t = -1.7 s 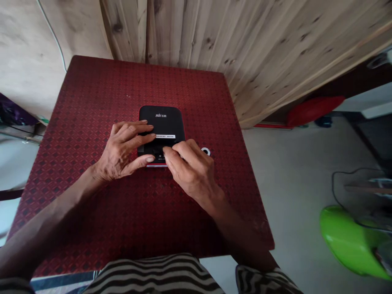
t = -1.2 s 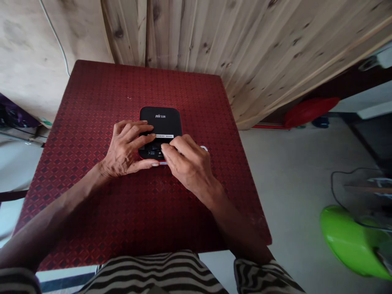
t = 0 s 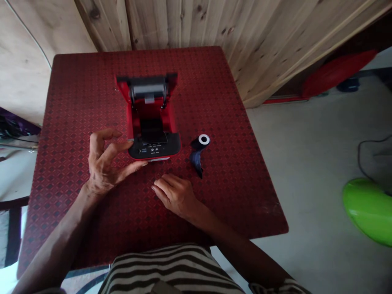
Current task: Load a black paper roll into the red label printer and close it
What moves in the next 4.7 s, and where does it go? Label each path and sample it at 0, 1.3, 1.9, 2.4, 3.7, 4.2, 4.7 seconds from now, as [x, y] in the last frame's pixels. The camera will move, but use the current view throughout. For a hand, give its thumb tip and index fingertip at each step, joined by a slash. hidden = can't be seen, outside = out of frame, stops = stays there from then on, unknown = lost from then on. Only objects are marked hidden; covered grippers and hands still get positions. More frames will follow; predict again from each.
black paper roll: [152, 129] [148, 122] [192, 110] stops
black paper roll: [202, 142] [202, 142] [202, 142] [202, 144] [146, 127] [139, 134] [146, 129]
left hand: [145, 163]/[133, 144] [146, 163]/[129, 138] [146, 161]/[130, 136] [147, 161]/[129, 136] [146, 163]/[129, 137] [146, 164]/[129, 139] [126, 93]/[122, 65]
right hand: [152, 185]/[157, 191] [149, 125]/[148, 124] [188, 117]/[190, 110] [206, 152]/[201, 132] [152, 126]/[146, 126] [157, 138]/[147, 144] [163, 141]/[156, 148]

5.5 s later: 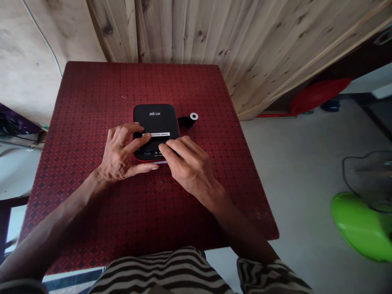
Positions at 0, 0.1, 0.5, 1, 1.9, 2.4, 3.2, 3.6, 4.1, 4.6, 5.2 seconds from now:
black paper roll: [192, 119] [192, 119] [192, 119] [192, 119] [192, 119] [192, 119] [192, 119] [192, 119] [192, 119] [205, 130] [154, 132]
black paper roll: hidden hidden hidden hidden [153, 133] [153, 130] [202, 145] [191, 160] stops
left hand: [156, 167]/[153, 137] [157, 166]/[153, 136] [148, 165]/[141, 145] [146, 163]/[140, 144] [148, 162]/[137, 142] [146, 164]/[137, 142] [147, 164]/[136, 141] [148, 162]/[138, 141] [147, 162]/[138, 141] [147, 164]/[137, 142] [147, 165]/[137, 143]
right hand: [167, 152]/[156, 152] [167, 154]/[156, 149] [179, 170]/[176, 171] [173, 168]/[170, 166] [175, 133]/[163, 133] [157, 130]/[150, 132] [200, 153]/[199, 142] [192, 166]/[190, 153] [185, 126]/[189, 115] [202, 140]/[191, 121] [160, 131]/[155, 132]

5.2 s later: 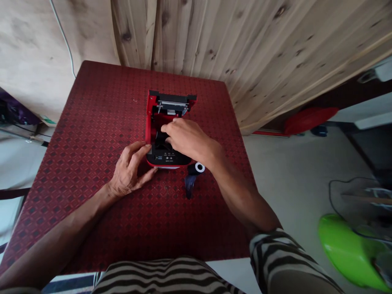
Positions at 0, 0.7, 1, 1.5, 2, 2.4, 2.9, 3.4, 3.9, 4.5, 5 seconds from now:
black paper roll: [164, 137] [165, 138] [167, 139] [168, 138] [169, 139] hidden hidden hidden [172, 139] [172, 139] [165, 134]
left hand: [155, 168]/[150, 146] [155, 168]/[150, 145] [150, 162]/[139, 126] [159, 93]/[157, 80] [165, 99]/[169, 102] [166, 165]/[165, 141] [167, 172]/[165, 138] [154, 168]/[154, 148] [155, 165]/[152, 151] [156, 167]/[149, 144] [155, 168]/[151, 145]
right hand: [170, 136]/[165, 136] [171, 144]/[164, 150] [171, 147]/[167, 154] [170, 146]/[166, 149] [178, 151]/[169, 157] [176, 157]/[167, 158] [182, 164]/[173, 157] [214, 163]/[207, 162] [213, 163]/[206, 163] [176, 132]/[167, 135] [167, 135]/[165, 135]

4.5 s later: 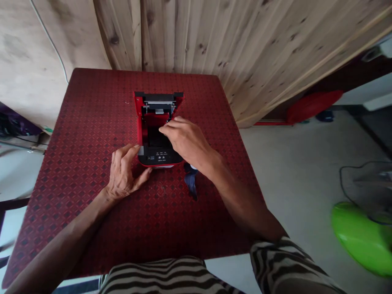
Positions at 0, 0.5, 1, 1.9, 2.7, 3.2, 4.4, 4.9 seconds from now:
black paper roll: [157, 136] [155, 135] [180, 127] [197, 134] stops
black paper roll: [191, 167] [191, 167] [191, 167] [193, 165] [156, 136] [156, 136] [158, 142] hidden
left hand: [150, 168]/[139, 146] [150, 169]/[141, 147] [150, 168]/[142, 147] [150, 168]/[143, 146] [150, 169]/[141, 148] [149, 169]/[141, 148] [149, 119]/[155, 113] [148, 150]/[154, 143]
right hand: [167, 132]/[160, 136] [159, 135]/[158, 135] [182, 136]/[182, 128] [200, 173]/[194, 156] [166, 135]/[156, 137] [161, 129]/[156, 135] [176, 152]/[163, 148] [172, 155]/[163, 157]

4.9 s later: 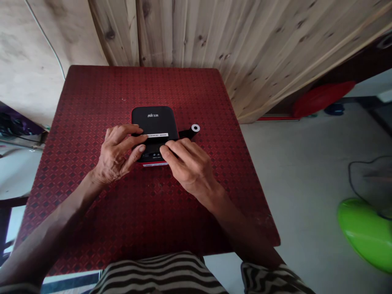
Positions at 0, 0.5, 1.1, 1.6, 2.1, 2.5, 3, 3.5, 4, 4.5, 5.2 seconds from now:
black paper roll: [194, 131] [194, 131] [194, 131] [194, 131] [194, 131] [194, 131] [194, 131] [194, 131] [194, 131] [197, 130] [150, 135]
black paper roll: hidden hidden hidden hidden [153, 136] [153, 136] [152, 134] [212, 132] [192, 162] stops
left hand: [142, 147]/[148, 140] [152, 168]/[148, 139] [144, 165]/[138, 148] [143, 164]/[137, 150] [146, 164]/[138, 147] [146, 166]/[136, 144] stops
right hand: [167, 152]/[158, 154] [177, 158]/[176, 145] [170, 166]/[170, 157] [169, 167]/[170, 157] [182, 160]/[180, 147] [158, 127]/[154, 134] [152, 135]/[151, 133] [208, 139]/[211, 128] [195, 170]/[194, 155] [193, 135]/[194, 126] [156, 135]/[151, 133]

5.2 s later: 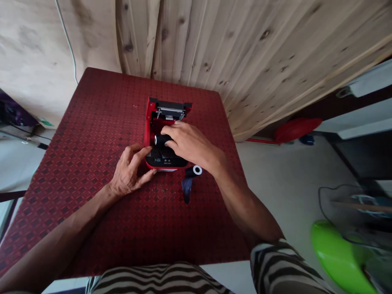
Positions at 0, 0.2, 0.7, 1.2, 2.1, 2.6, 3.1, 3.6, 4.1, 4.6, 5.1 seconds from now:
left hand: [154, 169]/[151, 148] [155, 170]/[151, 147] [167, 170]/[165, 145] [167, 168]/[165, 147] [156, 128]/[162, 122] [161, 175]/[163, 143] [161, 172]/[158, 140] [154, 169]/[155, 152] [154, 167]/[152, 154] [154, 168]/[153, 151] [155, 171]/[149, 148]
right hand: [167, 141]/[162, 139] [166, 140]/[164, 139] [165, 139]/[161, 138] [164, 150]/[162, 149] [172, 159]/[167, 158] [172, 160]/[165, 159] [163, 194]/[163, 191] [151, 192]/[157, 199] [150, 193]/[155, 197] [171, 184]/[168, 182] [165, 139]/[164, 138]

